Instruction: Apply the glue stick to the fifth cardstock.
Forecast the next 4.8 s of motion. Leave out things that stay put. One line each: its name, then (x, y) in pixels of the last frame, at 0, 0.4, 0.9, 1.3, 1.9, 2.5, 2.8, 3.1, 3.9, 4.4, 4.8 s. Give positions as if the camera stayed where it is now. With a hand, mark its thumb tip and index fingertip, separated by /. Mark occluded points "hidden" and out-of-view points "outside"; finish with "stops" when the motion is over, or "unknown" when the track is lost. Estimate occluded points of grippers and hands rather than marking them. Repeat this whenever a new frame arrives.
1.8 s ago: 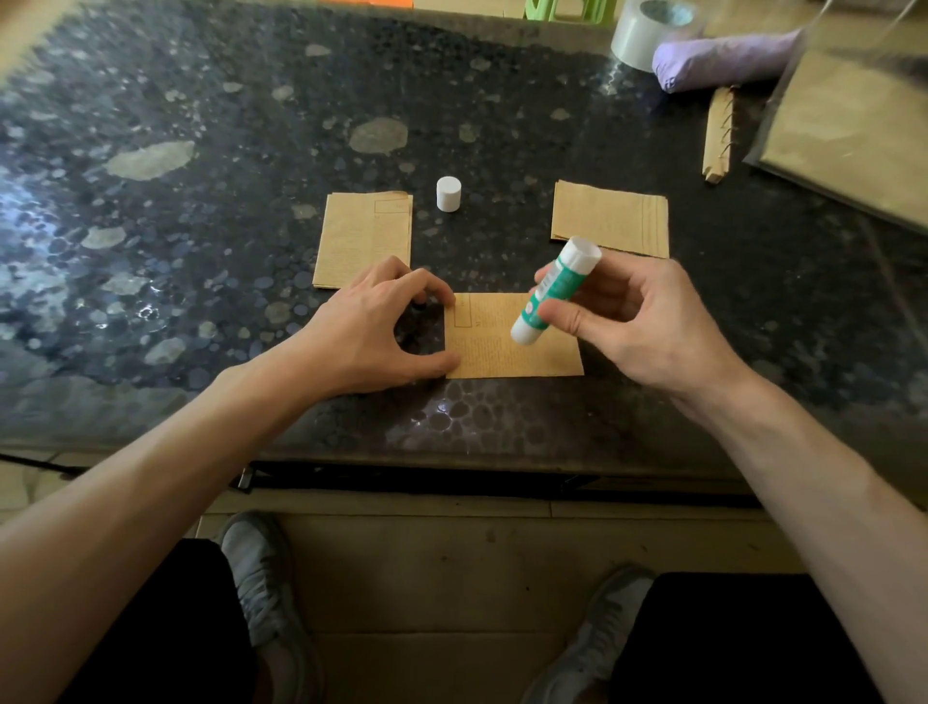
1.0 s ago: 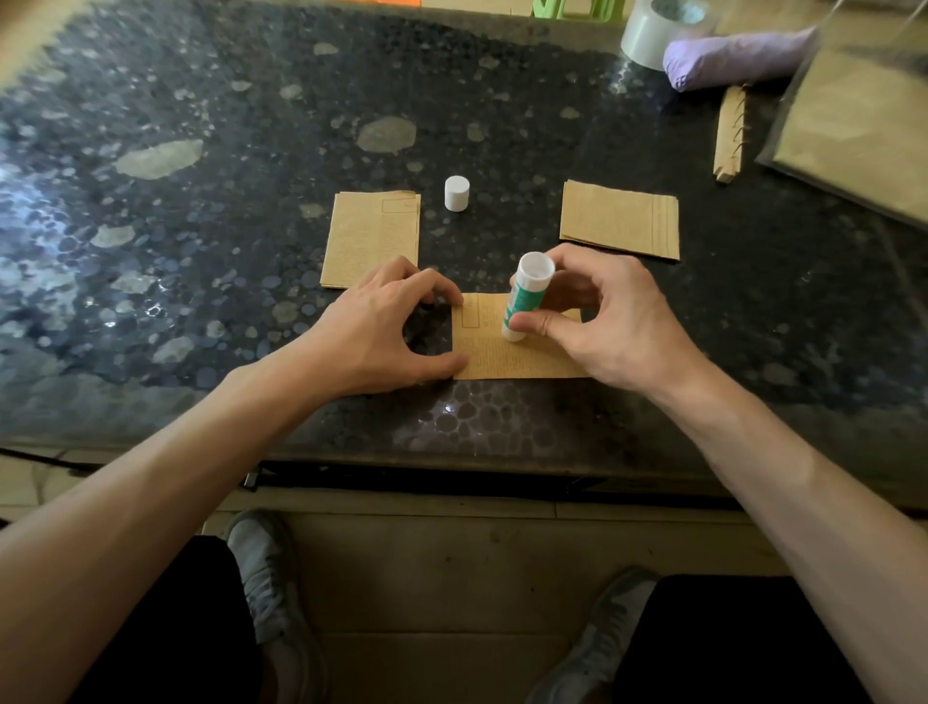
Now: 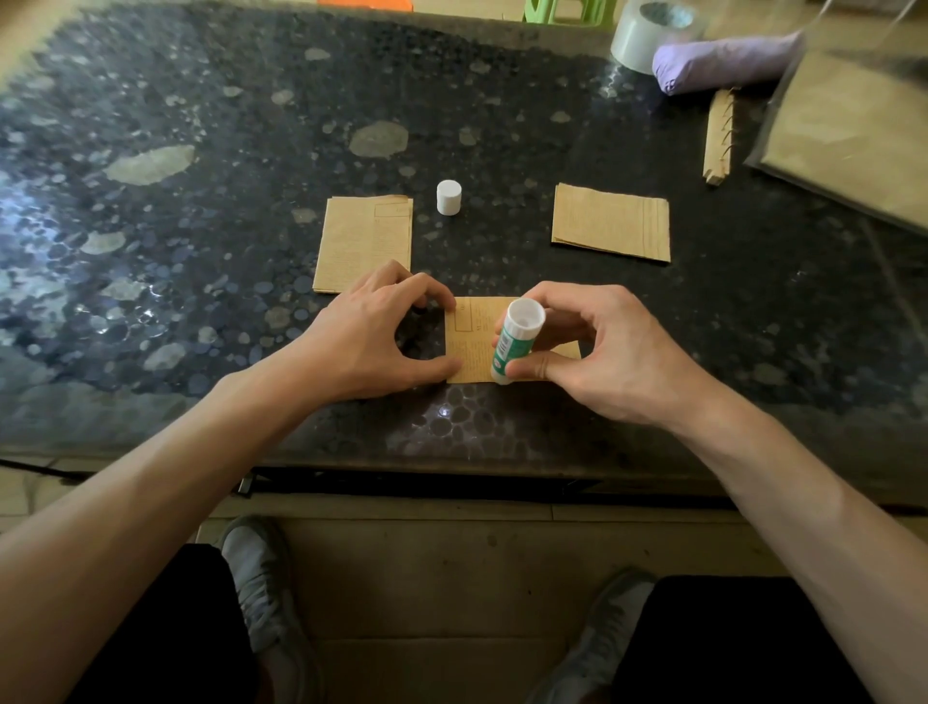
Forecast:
green and white glue stick: (515, 341) (556, 290) (536, 293) (536, 304) (534, 330) (550, 303) (549, 282) (542, 284) (539, 295) (540, 306) (539, 319)
right hand: (507, 371)/(503, 330) (541, 311)/(548, 271) (513, 314)/(535, 278) (519, 331)/(524, 292) (523, 360)/(523, 316) (536, 326)/(539, 292) (534, 299)/(545, 264) (525, 298)/(537, 269) (526, 313)/(532, 281) (524, 327)/(532, 295) (524, 341)/(527, 305)

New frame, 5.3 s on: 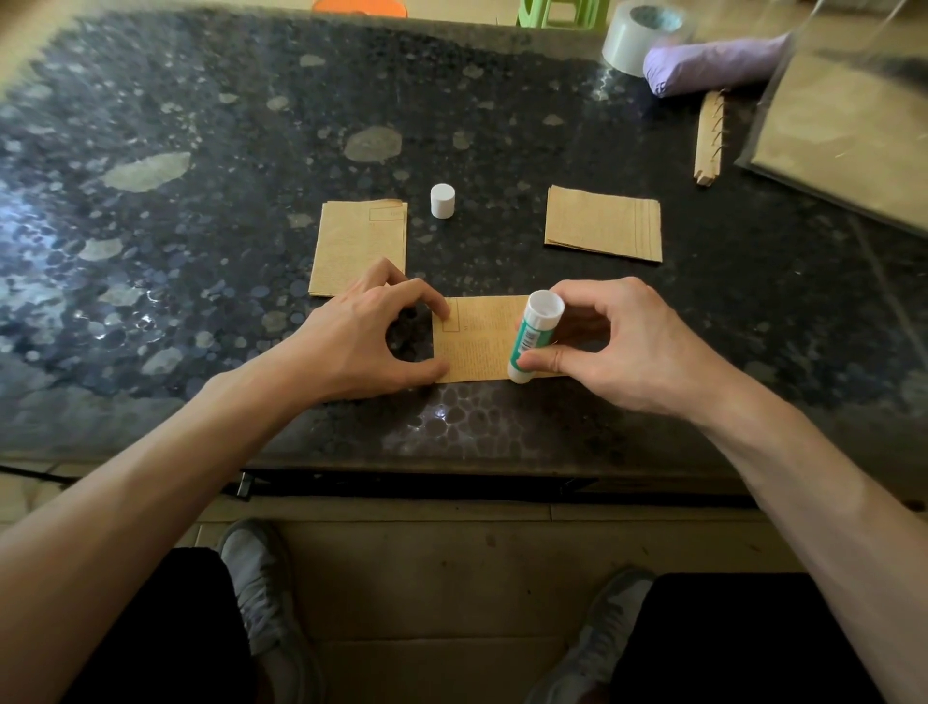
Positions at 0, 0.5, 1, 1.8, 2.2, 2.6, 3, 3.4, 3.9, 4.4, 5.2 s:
green and white glue stick: (534, 335) (565, 285) (543, 291) (538, 311) (535, 326) (540, 337) (581, 293) (554, 302) (552, 309) (556, 321) (563, 347)
right hand: (522, 359)/(522, 325) (551, 301)/(555, 278) (522, 302)/(544, 282) (522, 332)/(528, 306) (520, 347)/(524, 314) (526, 362)/(526, 328) (573, 305)/(571, 285) (541, 316)/(542, 288) (549, 328)/(534, 298) (539, 347)/(553, 314) (563, 369)/(542, 344)

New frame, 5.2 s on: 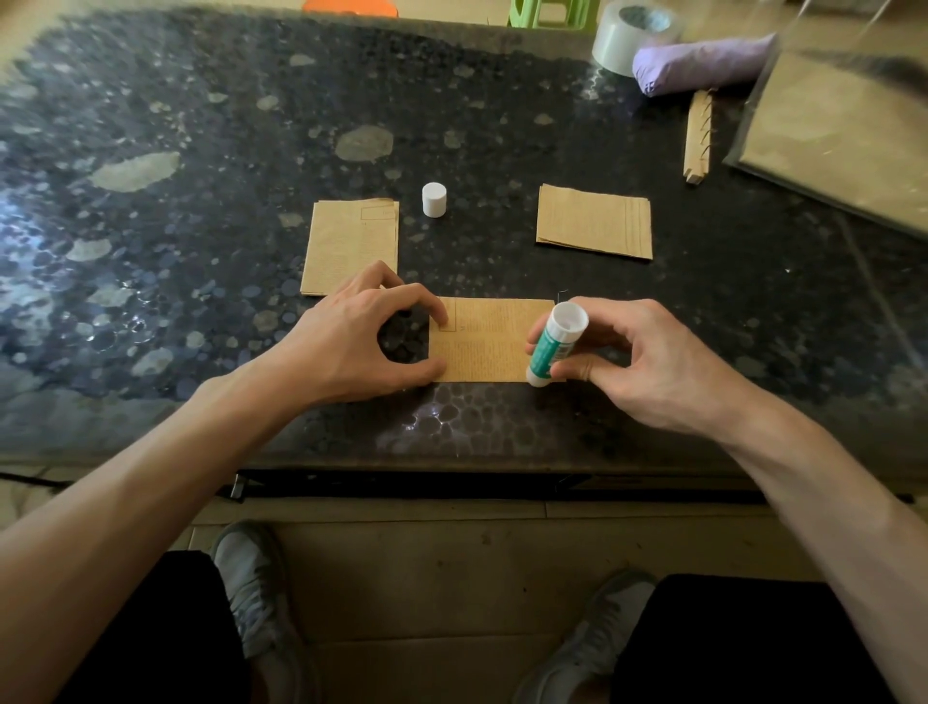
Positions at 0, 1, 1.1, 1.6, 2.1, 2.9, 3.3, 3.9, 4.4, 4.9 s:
green and white glue stick: (554, 344) (557, 307) (557, 309) (555, 318) (559, 339) (600, 287) (571, 302) (573, 316) (575, 336) (606, 294)
right hand: (555, 365)/(533, 341) (546, 324)/(543, 290) (552, 326)/(540, 294) (544, 333)/(549, 305) (554, 360)/(546, 329) (589, 303)/(590, 263) (556, 317)/(571, 287) (560, 334)/(567, 300) (561, 359)/(563, 324) (594, 302)/(596, 278)

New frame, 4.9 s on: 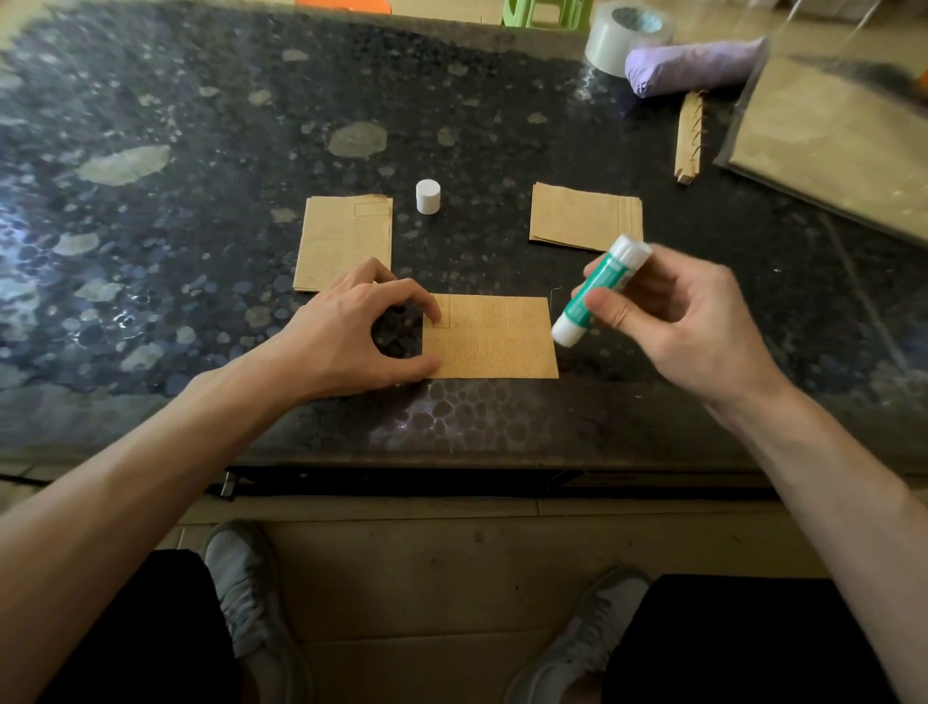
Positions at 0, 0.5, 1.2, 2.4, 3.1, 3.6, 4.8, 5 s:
green and white glue stick: (599, 290) (476, 295) (437, 293) (437, 256) (461, 279) (437, 303) (470, 332) (515, 268)
left hand: (444, 366)/(438, 314) (438, 365)/(427, 288) (440, 365)/(427, 295) (439, 363)/(420, 284) (443, 370)/(439, 297) (433, 401)/(433, 296) stops
right hand: (587, 299)/(589, 275) (465, 314)/(457, 276) (424, 315)/(436, 276) (432, 275)/(434, 240) (447, 297)/(455, 264) (416, 331)/(437, 290) (466, 350)/(460, 318) (504, 289)/(505, 251)

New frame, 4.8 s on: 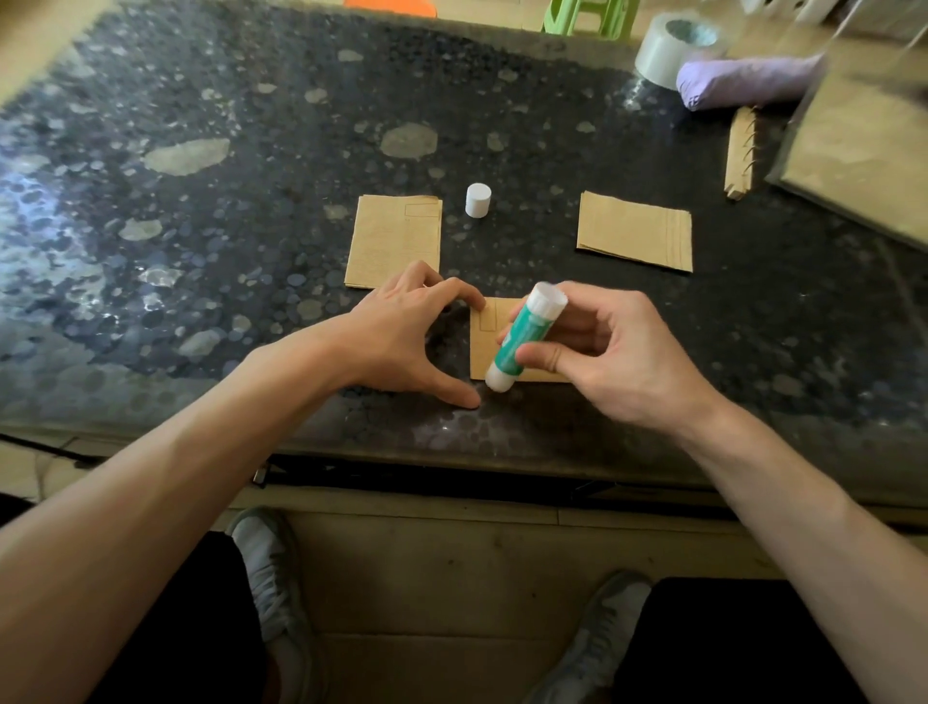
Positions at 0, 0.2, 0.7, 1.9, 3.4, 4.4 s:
green and white glue stick: (523, 337) (573, 276) (533, 271) (606, 277) (622, 327) (640, 269)
left hand: (479, 403)/(485, 300) (478, 401)/(486, 300) (490, 359)/(486, 302) (489, 360)/(485, 301) (489, 351)/(485, 302) (489, 369)/(479, 303)
right hand: (519, 355)/(513, 323) (560, 296)/(563, 259) (509, 278)/(522, 245) (592, 283)/(596, 258) (604, 341)/(601, 314) (634, 275)/(641, 256)

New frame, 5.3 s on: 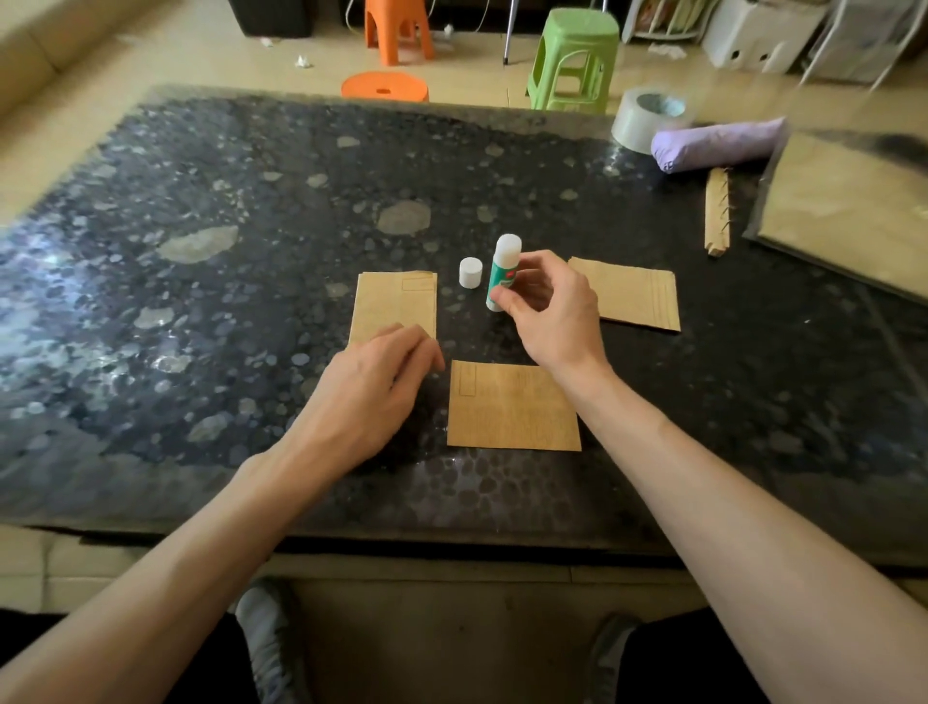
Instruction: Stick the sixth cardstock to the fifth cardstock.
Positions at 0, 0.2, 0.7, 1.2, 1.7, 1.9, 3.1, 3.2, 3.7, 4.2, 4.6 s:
brown cardstock piece: (394, 312) (394, 312) (397, 319) (370, 323) (403, 314) (430, 307) (571, 370) (549, 384) (521, 393) (515, 396) (516, 399)
left hand: (432, 343)/(436, 364) (423, 361)/(419, 330) (415, 337)/(414, 335) (380, 344)/(389, 333) (426, 343)/(419, 329) (436, 298)/(438, 286) (418, 329)/(437, 323) (423, 335)/(436, 323) (443, 379)/(441, 356) (449, 394)/(444, 368) (454, 399)/(447, 372)
right hand: (495, 291)/(507, 267) (493, 295)/(507, 272) (541, 293)/(554, 271) (537, 305)/(542, 278) (562, 347)/(566, 319) (523, 348)/(541, 300) (612, 351)/(616, 336) (589, 361)/(592, 348) (560, 365)/(562, 352) (556, 370)/(558, 356) (555, 371)/(557, 357)

